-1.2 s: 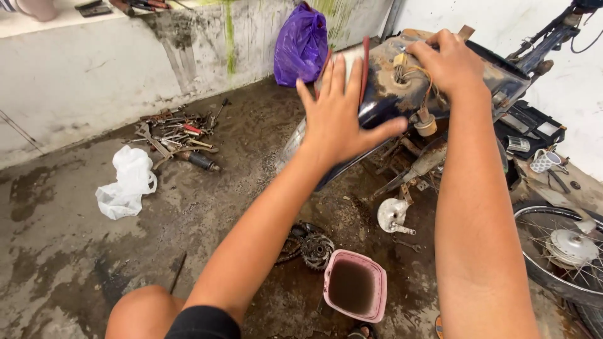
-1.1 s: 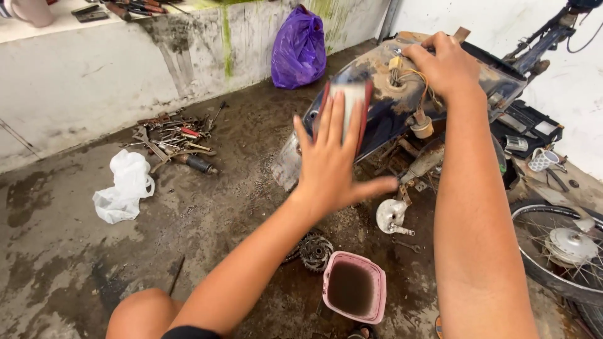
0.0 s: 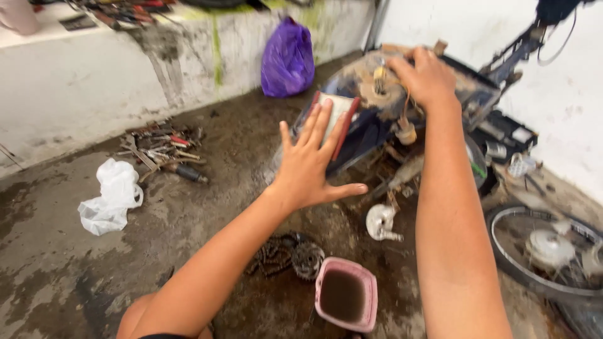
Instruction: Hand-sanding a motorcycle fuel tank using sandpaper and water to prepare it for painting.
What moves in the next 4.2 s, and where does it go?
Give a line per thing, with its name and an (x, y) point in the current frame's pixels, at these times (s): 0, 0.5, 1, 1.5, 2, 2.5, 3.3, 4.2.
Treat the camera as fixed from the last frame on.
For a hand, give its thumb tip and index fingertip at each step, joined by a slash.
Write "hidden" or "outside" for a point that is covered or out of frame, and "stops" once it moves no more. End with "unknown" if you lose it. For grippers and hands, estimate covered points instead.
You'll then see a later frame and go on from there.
red and white sandpaper pad: (331, 122) (336, 126) (349, 97) (333, 101) (334, 113) (342, 107) (341, 114) (327, 131)
left hand: (367, 186)/(347, 109) (368, 191)/(352, 116) (367, 163)/(355, 90) (371, 161)/(349, 90) (371, 169)/(346, 101) (381, 167)/(356, 99) (383, 174)/(353, 99) (372, 189)/(339, 116)

